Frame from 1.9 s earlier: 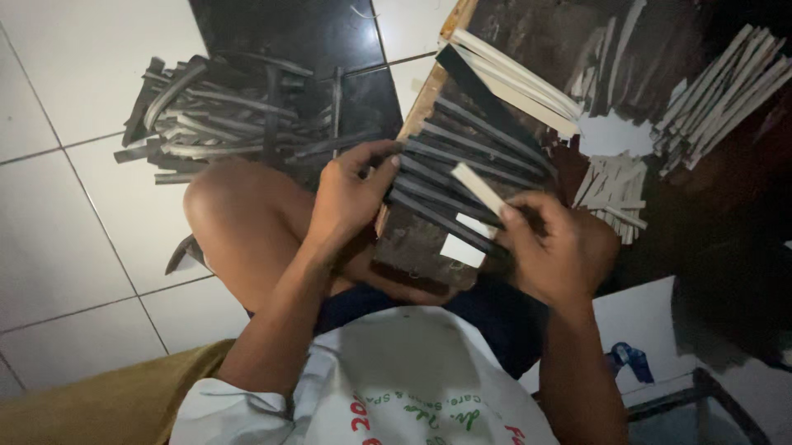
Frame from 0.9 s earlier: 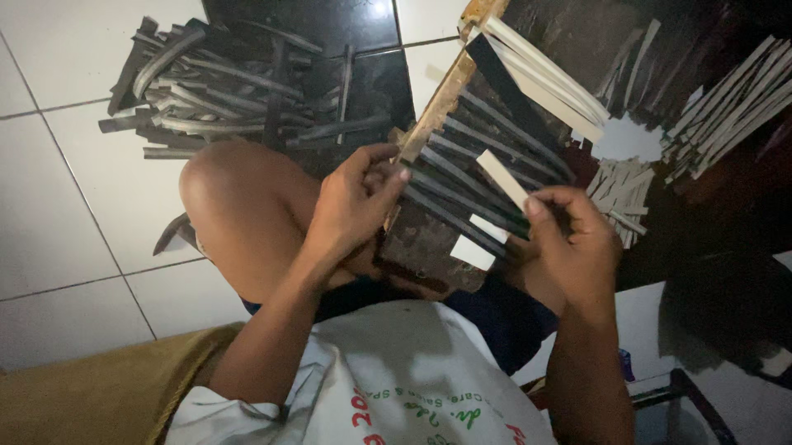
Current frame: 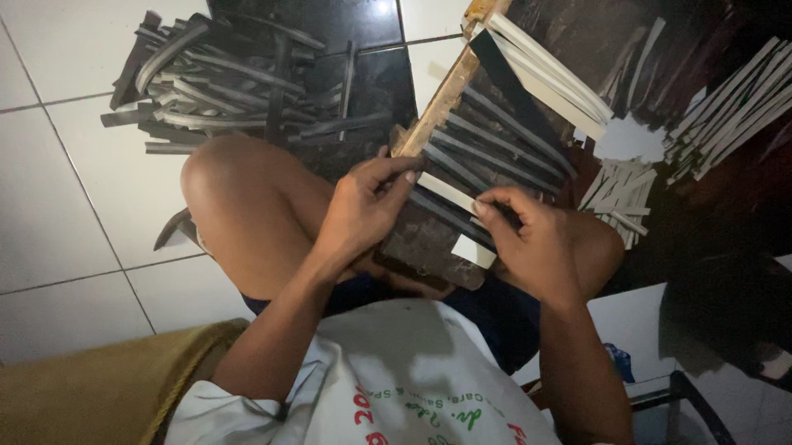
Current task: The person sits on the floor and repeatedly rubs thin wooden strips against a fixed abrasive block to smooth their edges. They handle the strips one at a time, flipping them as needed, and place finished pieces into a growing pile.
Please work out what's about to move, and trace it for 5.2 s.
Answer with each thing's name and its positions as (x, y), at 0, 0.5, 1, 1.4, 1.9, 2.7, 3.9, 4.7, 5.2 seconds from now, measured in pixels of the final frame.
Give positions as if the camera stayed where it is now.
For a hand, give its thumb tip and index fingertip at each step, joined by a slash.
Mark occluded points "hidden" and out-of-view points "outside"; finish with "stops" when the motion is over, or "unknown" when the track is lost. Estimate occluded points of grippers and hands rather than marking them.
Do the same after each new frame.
thin cream strip: (455, 195) (453, 193) (460, 191) (474, 191) (484, 195) (495, 205) (485, 195) (495, 195) (516, 198)
left hand: (411, 175)/(416, 161) (420, 176)/(418, 160) (425, 174)/(429, 157) (432, 201)/(454, 176) (452, 221)/(463, 188) (466, 232)/(481, 200) (473, 237)/(496, 204) (479, 243)/(512, 215) (521, 255)/(541, 220)
right hand: (480, 210)/(479, 203) (474, 205)/(479, 196) (479, 202)/(486, 193) (490, 204)/(507, 206) (490, 207)/(509, 207) (518, 221)/(528, 222) (517, 227)/(528, 217) (537, 224)/(541, 223) (556, 237)/(555, 230)

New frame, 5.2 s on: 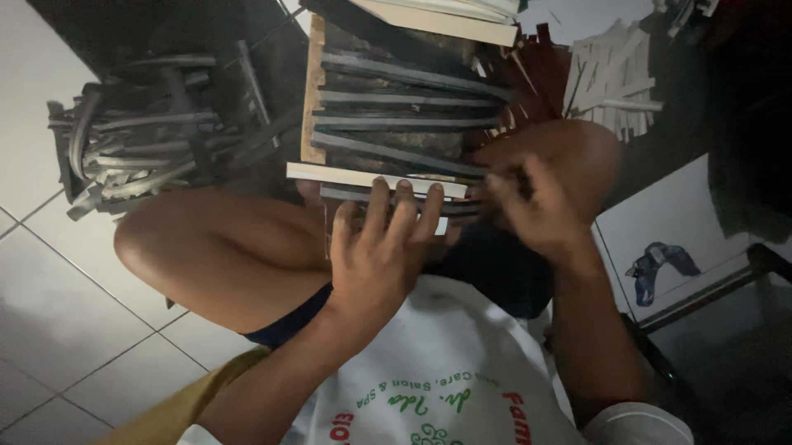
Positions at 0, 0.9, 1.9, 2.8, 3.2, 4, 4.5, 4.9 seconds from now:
thin cream strip: (376, 180) (383, 200) (438, 286) outside outside hidden hidden hidden
black rubber strip: hidden hidden (420, 227) outside hidden hidden hidden hidden
thin cream strip: (443, 23) (443, 23) (443, 23) (443, 23) (382, 5) (456, 86) (375, 205) (372, 206)
black rubber strip: (398, 200) (398, 200) (398, 200) (398, 200) (398, 200) (400, 209) (380, 209) (380, 208)
left hand: (441, 226)/(436, 184) (435, 248)/(439, 208) (456, 304)/(448, 291) (348, 237)/(349, 208) (287, 214)/(265, 189) (299, 230)/(292, 212) (290, 225)/(286, 207) (296, 220)/(287, 205)
right hand: (494, 182)/(495, 172) (483, 204)/(462, 192) (484, 316)/(483, 311) outside (414, 9)/outside (469, 149)/(467, 128) (375, 234)/(376, 225) (364, 232)/(366, 224)

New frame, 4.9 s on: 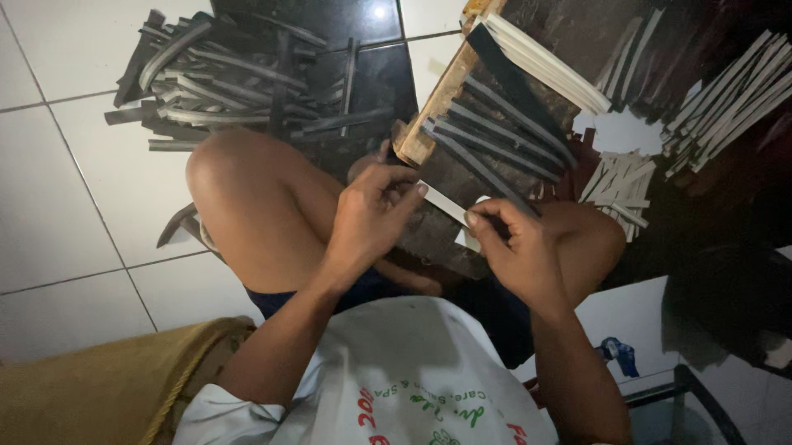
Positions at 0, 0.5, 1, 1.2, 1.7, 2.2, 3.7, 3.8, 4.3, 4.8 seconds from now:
thin cream strip: (450, 208) (461, 213) (466, 212) (467, 210) (468, 211) (451, 204) (463, 210) stops
left hand: (421, 188)/(414, 174) (428, 200)/(441, 186) (457, 261)/(454, 196) (452, 245)/(456, 195) (462, 251)/(470, 203) (465, 268)/(467, 208) (512, 272)/(522, 231) (506, 268)/(520, 230) (521, 275)/(528, 235) (508, 275)/(532, 241)
right hand: (471, 219)/(468, 214) (488, 225)/(499, 220) (494, 222)/(504, 221) (490, 218)/(502, 222) (496, 219)/(508, 218) (487, 221)/(498, 216) (529, 244)/(529, 238) (530, 243)/(529, 236) (542, 244)/(525, 247) (532, 245)/(524, 251)

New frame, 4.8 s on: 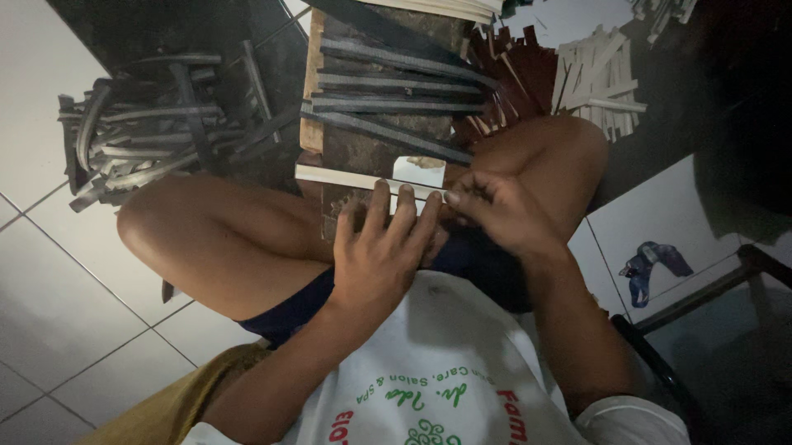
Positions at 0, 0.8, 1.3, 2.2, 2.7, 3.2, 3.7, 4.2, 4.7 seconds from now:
thin cream strip: (376, 184) (370, 211) (378, 234) outside hidden hidden hidden hidden hidden
black rubber strip: (398, 36) (398, 36) (398, 36) (398, 36) (402, 38) (405, 67) (402, 179) (402, 179) (410, 177)
left hand: (426, 238)/(433, 195) (434, 251)/(432, 242) (343, 226)/(347, 224) (270, 129)/(276, 118) outside (253, 66)/(258, 43) (280, 188)/(276, 163) (284, 191)/(282, 166) (278, 189)/(274, 170)
right hand: (450, 195)/(449, 203) (456, 251)/(450, 244) (449, 291)/(453, 291) outside (457, 57)/(456, 52) (486, 57)/(489, 38) (491, 187)/(479, 161) outside (370, 1)/outside

